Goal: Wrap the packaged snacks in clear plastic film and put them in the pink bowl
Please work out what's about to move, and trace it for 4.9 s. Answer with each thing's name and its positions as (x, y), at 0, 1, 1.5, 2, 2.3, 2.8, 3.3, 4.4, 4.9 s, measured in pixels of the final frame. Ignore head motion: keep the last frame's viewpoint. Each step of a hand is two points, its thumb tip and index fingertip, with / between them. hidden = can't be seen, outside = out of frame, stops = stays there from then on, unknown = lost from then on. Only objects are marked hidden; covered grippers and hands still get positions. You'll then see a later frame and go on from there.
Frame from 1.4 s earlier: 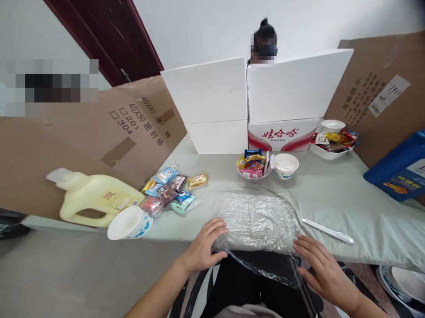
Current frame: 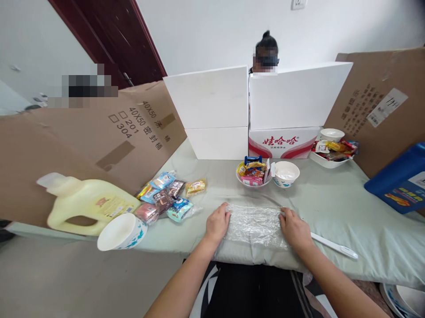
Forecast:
clear plastic film sheet: (254, 224) (248, 227) (245, 227) (243, 228) (243, 228) (243, 226) (258, 231) (255, 227) (255, 228)
left hand: (227, 212)/(227, 204) (215, 219)/(214, 208) (222, 240)/(219, 238) (217, 228)/(217, 232) (222, 229)/(220, 229) (215, 232)/(214, 232) (227, 243)/(233, 241) (219, 215)/(223, 211) (223, 220)/(222, 219)
right hand: (282, 215)/(281, 211) (261, 232)/(260, 213) unknown

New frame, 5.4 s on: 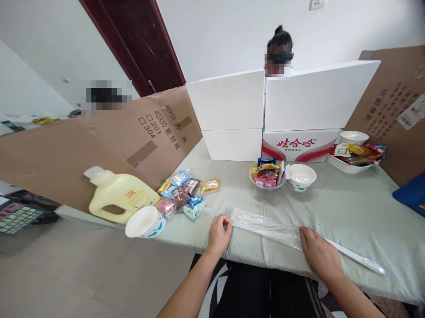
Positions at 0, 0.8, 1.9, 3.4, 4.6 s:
clear plastic film sheet: (266, 228) (262, 227) (281, 242) (281, 273) (274, 243)
left hand: (226, 224)/(228, 224) (266, 249)/(266, 223) (280, 275)/(288, 253) (283, 285)/(288, 284) (272, 243)/(275, 227)
right hand: (303, 234)/(301, 230) (275, 249)/(274, 224) (302, 249)/(295, 240) (298, 292)/(288, 288) (281, 256)/(277, 239)

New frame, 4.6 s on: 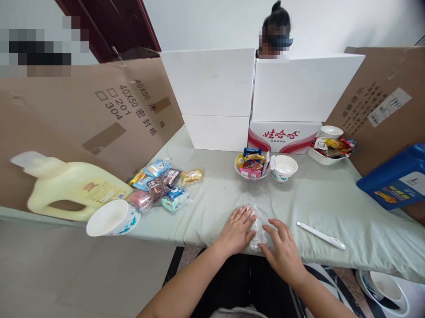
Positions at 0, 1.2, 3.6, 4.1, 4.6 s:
left hand: (255, 231)/(257, 216) (244, 227)/(250, 208) (210, 215)/(215, 208) (180, 204)/(188, 195) (164, 206)/(165, 201)
right hand: (262, 243)/(260, 227) (254, 217)/(256, 220) unknown

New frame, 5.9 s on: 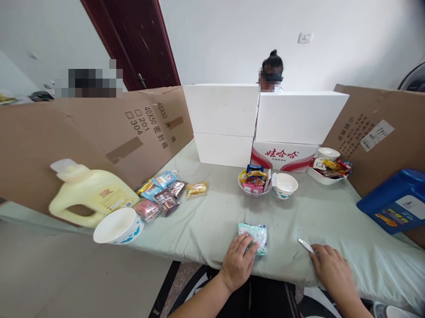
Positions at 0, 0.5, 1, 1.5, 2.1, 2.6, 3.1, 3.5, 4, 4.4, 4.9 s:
clear plastic film wrapper: (254, 238) (255, 237) (254, 236) (254, 236) (253, 249) (253, 256) (252, 255) (249, 255) (249, 246) (250, 248) (259, 249)
mint green and blue snack packets: (253, 238) (254, 236) (253, 236) (253, 236) (251, 238) (256, 235) (251, 240) (255, 240) (257, 176) (257, 177) (253, 178)
white utility knife: (317, 254) (289, 248) (325, 255) stops
left hand: (250, 253)/(259, 244) (248, 253)/(252, 248) (241, 233)/(247, 226) (242, 237)/(246, 227) (242, 273)/(241, 275) (256, 247)/(254, 225) (240, 248)/(247, 238) (253, 245)/(258, 232) (257, 182)/(262, 170) (255, 185)/(256, 175) (237, 234)/(238, 223)
right hand: (312, 251)/(310, 248) (282, 245)/(276, 242) (268, 251)/(256, 244) (271, 244)/(265, 242) (263, 288)/(269, 291) (265, 266)/(267, 266) (264, 250)/(261, 236) (265, 253)/(260, 247) (264, 250)/(260, 244) (265, 250)/(261, 244) (270, 280)/(264, 256)

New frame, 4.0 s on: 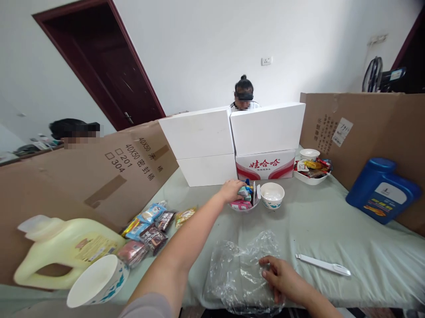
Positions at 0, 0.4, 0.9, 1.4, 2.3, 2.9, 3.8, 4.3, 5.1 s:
clear plastic film wrapper: (242, 272) (244, 275) (253, 273) (251, 276) (250, 272) (250, 259) (252, 259) (242, 267) (238, 253)
left hand: (243, 198)/(246, 185) (239, 202)/(238, 192) (230, 260)/(231, 247) (227, 240)/(229, 240) (238, 244)/(242, 234) (224, 299)/(228, 280) (221, 281)/(227, 282) (208, 256)/(209, 254) (207, 239)/(207, 241)
right hand: (261, 273)/(258, 267) (262, 273)/(258, 266) (268, 311)/(261, 281) (268, 236)/(267, 239) (248, 251)/(250, 229) outside/(263, 295) (294, 302)/(282, 295) (278, 258)/(276, 256) (269, 244)/(266, 233)

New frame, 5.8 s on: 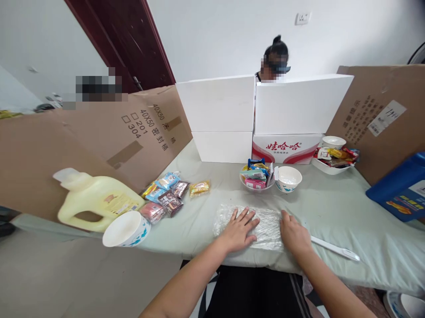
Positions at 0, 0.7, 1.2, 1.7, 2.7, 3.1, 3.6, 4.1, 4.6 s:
clear plastic film wrapper: (252, 227) (241, 227) (253, 241) (255, 234) (255, 229) (255, 231) (274, 259) (269, 240) (267, 237)
left hand: (257, 239)/(260, 221) (215, 224)/(217, 214) (215, 253)/(224, 246) (220, 253)/(224, 246) (233, 219)/(237, 211) (237, 234)/(239, 218) (270, 255)/(270, 239) (255, 251)/(257, 229) (262, 265)/(271, 250)
right hand: (286, 221)/(284, 213) (259, 232)/(259, 214) (289, 275)/(281, 256) (292, 257)/(286, 256) (270, 228)/(272, 217) (267, 261)/(269, 230) (301, 310)/(290, 305) (268, 227)/(262, 221) (263, 221)/(259, 213)

